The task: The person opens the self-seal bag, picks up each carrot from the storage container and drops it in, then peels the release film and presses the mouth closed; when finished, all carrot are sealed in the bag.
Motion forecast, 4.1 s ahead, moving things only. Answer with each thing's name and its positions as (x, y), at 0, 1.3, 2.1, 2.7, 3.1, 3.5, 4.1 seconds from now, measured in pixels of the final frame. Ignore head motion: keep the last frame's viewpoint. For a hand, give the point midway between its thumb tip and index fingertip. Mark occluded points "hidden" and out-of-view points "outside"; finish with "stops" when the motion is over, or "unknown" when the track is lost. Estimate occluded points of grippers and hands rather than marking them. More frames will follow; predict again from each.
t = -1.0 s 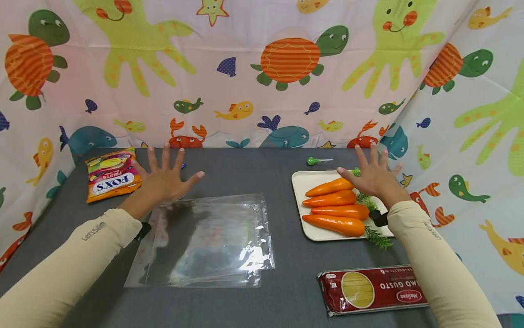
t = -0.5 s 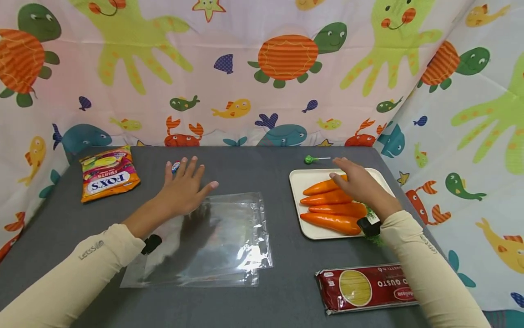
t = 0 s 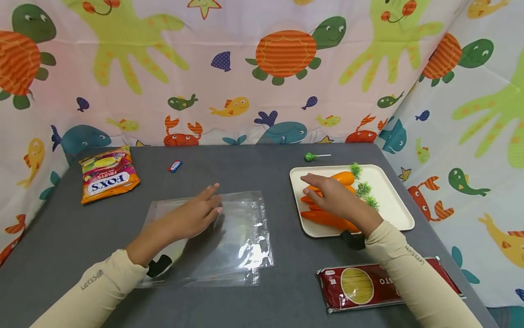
left hand: (225, 204) (251, 224) (245, 225) (243, 221) (239, 218) unknown
right hand: (303, 185) (267, 230) (268, 232) (270, 227) (271, 227) (273, 221) (313, 203)

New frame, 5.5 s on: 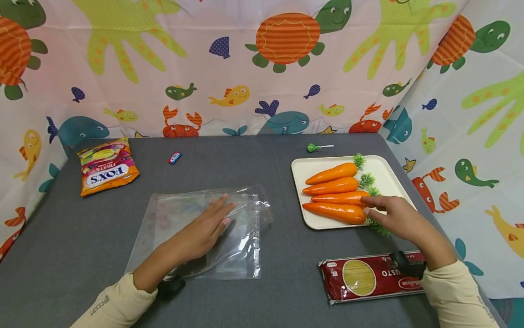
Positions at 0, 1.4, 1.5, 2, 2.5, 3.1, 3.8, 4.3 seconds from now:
orange carrot with green top: (338, 212) (337, 212) (337, 212) (335, 204) (308, 205) (284, 211) (259, 222) (249, 232)
right hand: (361, 205) (354, 212) (355, 211) (350, 204) (324, 201) (301, 206) (277, 215) (269, 222)

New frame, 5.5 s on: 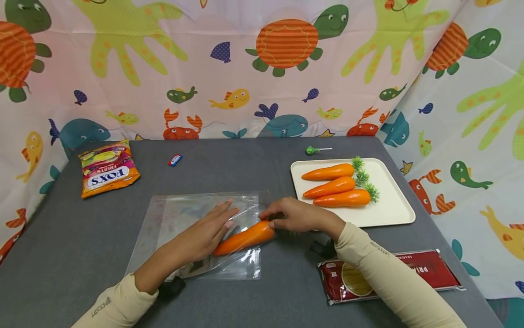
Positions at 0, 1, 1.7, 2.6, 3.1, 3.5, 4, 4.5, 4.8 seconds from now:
right hand: (267, 221) (305, 201) (349, 192) (365, 189) (361, 194) (358, 196) (357, 199) (359, 196) (358, 194)

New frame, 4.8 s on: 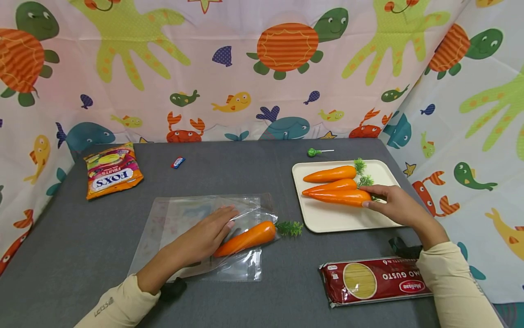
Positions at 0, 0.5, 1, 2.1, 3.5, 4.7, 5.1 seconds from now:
orange carrot with green top: (341, 197) (336, 196) (315, 204) (277, 212) (256, 221) (251, 220) (251, 220)
right hand: (360, 195) (352, 194) (333, 200) (297, 205) (276, 214) (288, 230) (290, 242)

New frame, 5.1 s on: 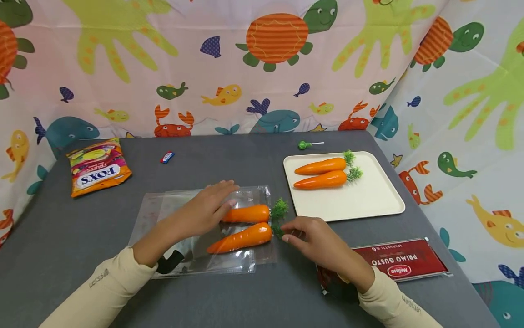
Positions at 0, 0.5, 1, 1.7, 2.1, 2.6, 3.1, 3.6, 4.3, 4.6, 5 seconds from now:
clear self-seal plastic bag: (208, 228) (208, 228) (210, 229) (210, 228) (212, 225) (225, 207) (231, 190) (239, 184) (236, 186) (231, 187) (227, 187)
orange carrot with green top: (244, 239) (244, 239) (244, 239) (244, 239) (250, 233) (267, 218) (278, 194) (280, 179) (268, 186) (252, 201) (243, 202)
orange carrot with green top: (243, 215) (243, 215) (243, 215) (243, 215) (240, 212) (240, 207) (249, 190) (249, 187) (240, 199) (233, 201) (223, 204)
left hand: (241, 195) (255, 180) (261, 184) (260, 188) (253, 173) (240, 155) (228, 146) (215, 138) (205, 146) (200, 144) (197, 147)
right hand: (283, 234) (282, 257) (274, 248) (273, 253) (278, 241) (294, 217) (307, 189) (315, 163) (304, 152) (296, 152) (282, 164)

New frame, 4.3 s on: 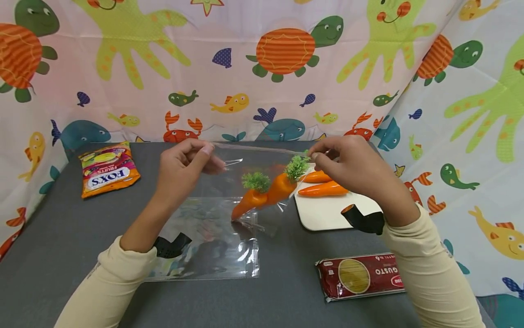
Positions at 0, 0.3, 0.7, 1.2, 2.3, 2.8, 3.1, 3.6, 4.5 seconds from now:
clear self-seal plastic bag: (246, 190) (240, 190) (236, 190) (237, 193) (237, 196) (230, 200) stops
orange carrot with green top: (279, 189) (263, 202) (253, 204) (256, 205) (254, 210) stops
orange carrot with green top: (249, 202) (242, 203) (231, 207) (234, 207) (232, 213) (232, 215) stops
left hand: (217, 150) (212, 148) (210, 151) (215, 152) (226, 155) (231, 159) (236, 164) (238, 165) (241, 168)
right hand: (312, 158) (303, 157) (290, 170) (292, 169) (280, 151) (243, 153) stops

